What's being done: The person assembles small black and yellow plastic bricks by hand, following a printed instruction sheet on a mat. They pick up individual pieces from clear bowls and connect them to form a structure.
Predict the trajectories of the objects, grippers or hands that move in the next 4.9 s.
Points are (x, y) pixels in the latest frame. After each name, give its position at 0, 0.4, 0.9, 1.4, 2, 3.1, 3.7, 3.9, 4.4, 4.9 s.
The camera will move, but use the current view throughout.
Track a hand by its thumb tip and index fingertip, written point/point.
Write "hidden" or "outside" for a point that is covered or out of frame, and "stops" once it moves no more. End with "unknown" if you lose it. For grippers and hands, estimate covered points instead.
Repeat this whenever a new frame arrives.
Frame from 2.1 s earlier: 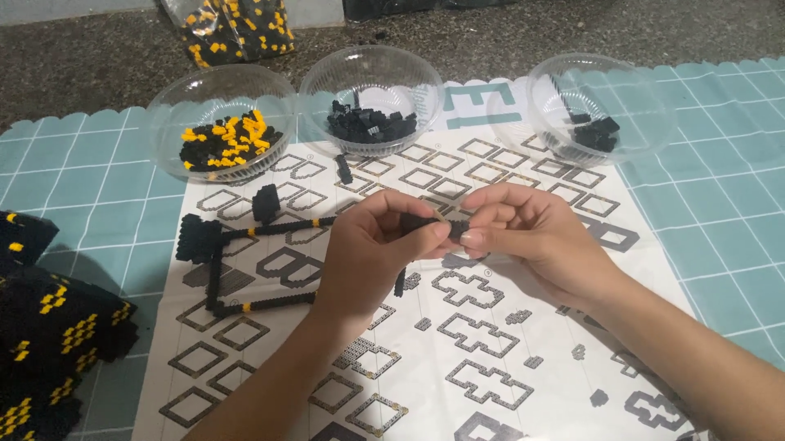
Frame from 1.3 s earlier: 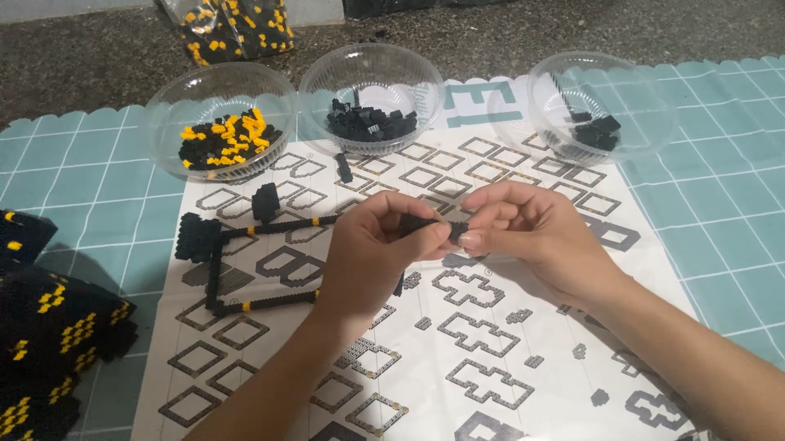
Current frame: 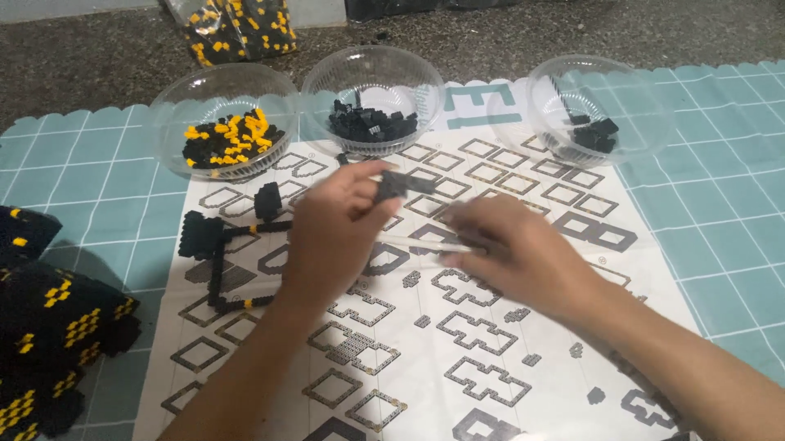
black L-shaped brick assembly: (395, 185) (394, 193) (384, 194) (383, 195) (385, 196) (388, 195) (457, 214) (493, 233) (497, 227) (505, 222)
small white plastic hammer: (423, 244) (449, 227) (473, 146) (449, 195) (447, 187) (452, 198) (492, 190) (488, 196) stops
left hand: (392, 194)/(384, 170) (388, 201)/(386, 171) (377, 214)/(371, 184) (376, 215)/(367, 182) (376, 214)/(373, 180) (377, 214)/(375, 179) (439, 214)/(434, 183) (465, 237)/(479, 209) (466, 238)/(472, 215) (453, 227)/(456, 208)
right hand: (441, 260)/(444, 221) (493, 228)/(475, 233) (510, 194)/(507, 194) (504, 190)/(515, 246) (485, 241)/(483, 207) (502, 225)/(494, 207) (520, 182)/(506, 183) (516, 219)/(483, 212) (512, 231)/(494, 212) (523, 224)/(508, 212)

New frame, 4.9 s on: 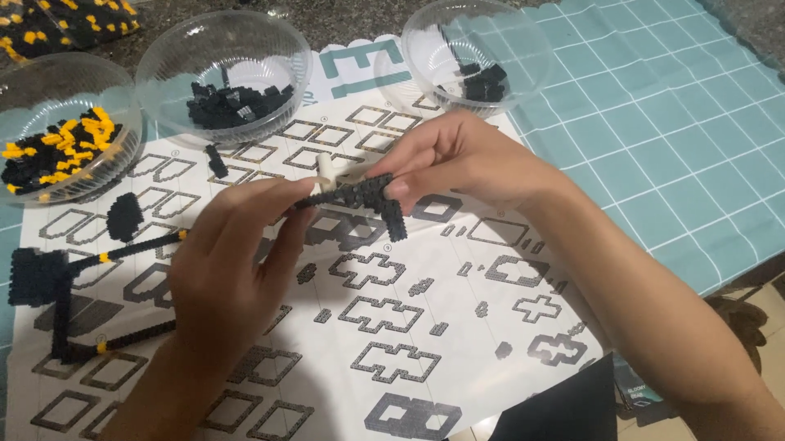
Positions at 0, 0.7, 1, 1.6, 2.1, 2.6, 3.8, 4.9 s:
black L-shaped brick assembly: (368, 194) (376, 186) (378, 185) (377, 189) (374, 193) (374, 195) (376, 204) (363, 227)
left hand: (307, 210)/(303, 188) (296, 201)/(292, 187) (300, 204)/(294, 193) (300, 208)/(294, 190) (300, 210)/(295, 186) (302, 215)/(297, 186) (318, 217)/(319, 205) (351, 236)/(338, 217)
right hand: (392, 192)/(373, 182) (401, 185)/(382, 173) (406, 187)/(383, 171) (405, 188)/(383, 174) (399, 199)/(379, 188) (400, 199)/(378, 186) (408, 203)/(383, 187) (389, 231)/(364, 217)

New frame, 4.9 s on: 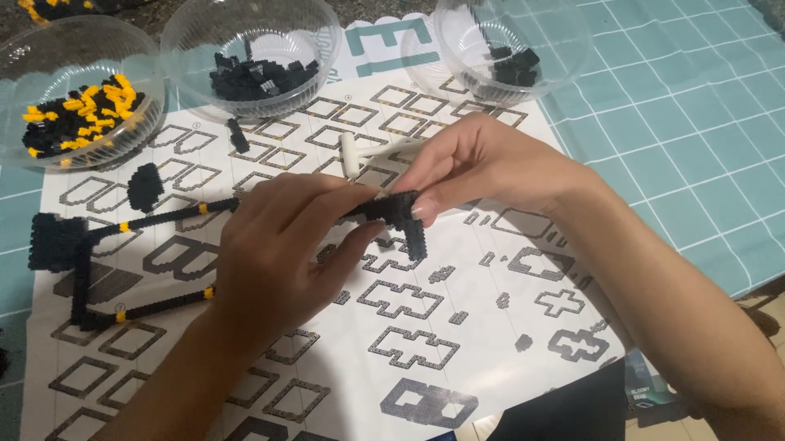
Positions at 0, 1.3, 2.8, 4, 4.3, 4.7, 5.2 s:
left hand: (381, 217)/(369, 196) (377, 221)/(371, 200) (382, 230)/(366, 173) (381, 226)/(357, 168) (380, 229)/(359, 167) (377, 231)/(358, 165) (377, 226)/(362, 172)

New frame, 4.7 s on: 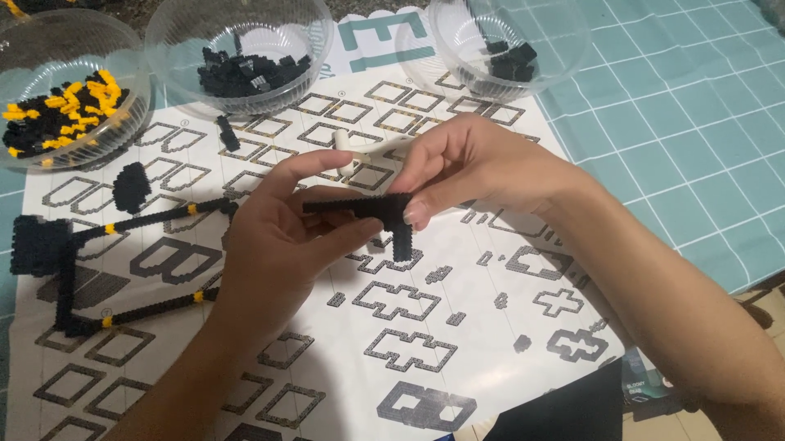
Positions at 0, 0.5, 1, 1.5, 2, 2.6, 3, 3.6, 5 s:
black L-shaped brick assembly: (379, 206) (381, 200) (375, 195) (371, 185) (413, 164) (410, 163) (413, 162) (390, 139) (405, 151)
small black brick: hidden hidden hidden hidden hidden hidden hidden (516, 12) outside
left hand: (371, 231)/(350, 163) (371, 226)/(354, 171) (347, 204)/(342, 183) (342, 197)/(335, 181) (458, 5)/(458, 3) (481, 47)/(508, 58) (491, 34)/(527, 46) outside/(514, 13) outside
right hand: (410, 217)/(393, 201) (412, 213)/(395, 197) (402, 215)/(369, 190) (383, 199)/(359, 190) (401, 128)/(399, 149) (404, 136)/(390, 136) (404, 125)/(380, 125) (395, 132)/(384, 139) outside

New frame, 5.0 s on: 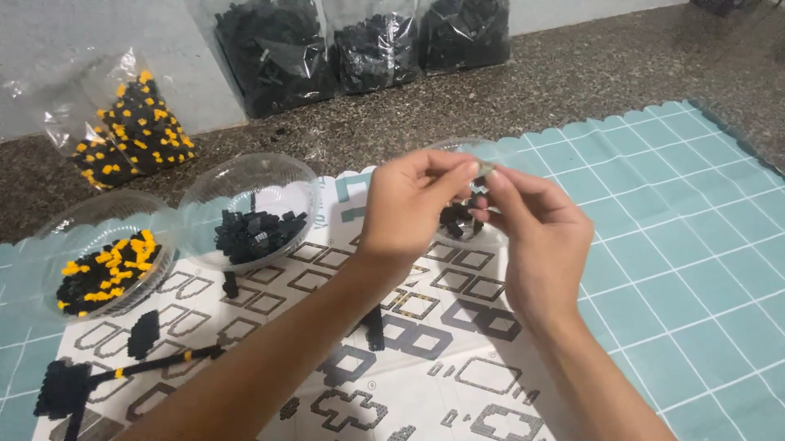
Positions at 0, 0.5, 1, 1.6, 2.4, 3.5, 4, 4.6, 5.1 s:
black L-shaped brick assembly: (373, 323) (373, 323) (344, 326) (330, 324) (321, 332) (319, 337) (318, 340) (317, 342) (317, 346)
small black brick: (483, 172) (381, 249) (283, 324) (301, 338) hidden hidden hidden hidden hidden
left hand: (471, 170)/(474, 161) (277, 286)/(287, 262) (290, 333)/(284, 314) (303, 346)/(288, 323) (296, 348)/(280, 313) (294, 346)/(272, 321) (293, 347)/(270, 319) (294, 347)/(268, 322) (295, 360)/(268, 332)
right hand: (488, 177)/(491, 172) (399, 249)/(397, 229) (333, 348)/(337, 317) (318, 350)/(323, 309) (314, 367)/(312, 327) (311, 363)/(307, 330) (308, 366)/(303, 330) (308, 375)/(303, 338) (305, 370)/(310, 322)

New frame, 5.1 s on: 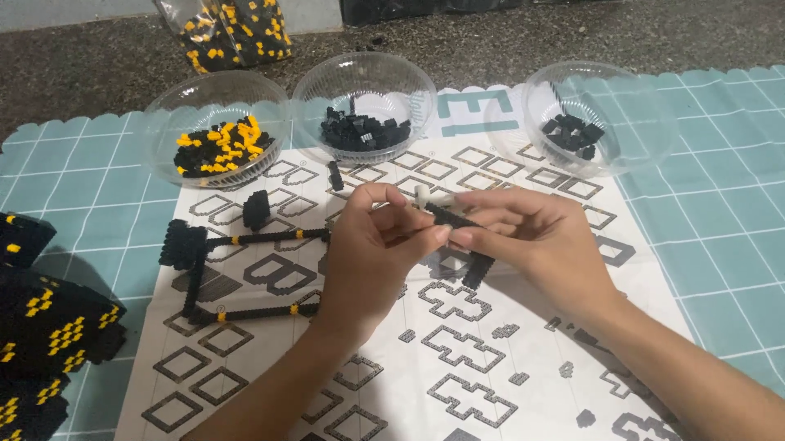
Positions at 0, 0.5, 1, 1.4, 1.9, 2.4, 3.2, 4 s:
black L-shaped brick assembly: (460, 224) (457, 223) (453, 232) (450, 234) (458, 248) (527, 196) (508, 208) (506, 206)
small white plastic hammer: (451, 198) (451, 198) (451, 198) (451, 198) (451, 198) (481, 200) (426, 223) (495, 193)
left hand: (442, 231)/(409, 206) (447, 236)/(417, 203) (453, 242)/(431, 206) (453, 245)/(431, 217) (447, 236)/(430, 213) (468, 225)/(462, 169) (392, 269)/(387, 247) (449, 238)/(431, 255)
right hand: (452, 241)/(453, 201) (467, 237)/(460, 216) (467, 252)/(457, 224) (464, 253)/(453, 228) (461, 248)/(445, 230) (528, 188)/(516, 185) (519, 225)/(511, 183) (515, 226)/(503, 187)

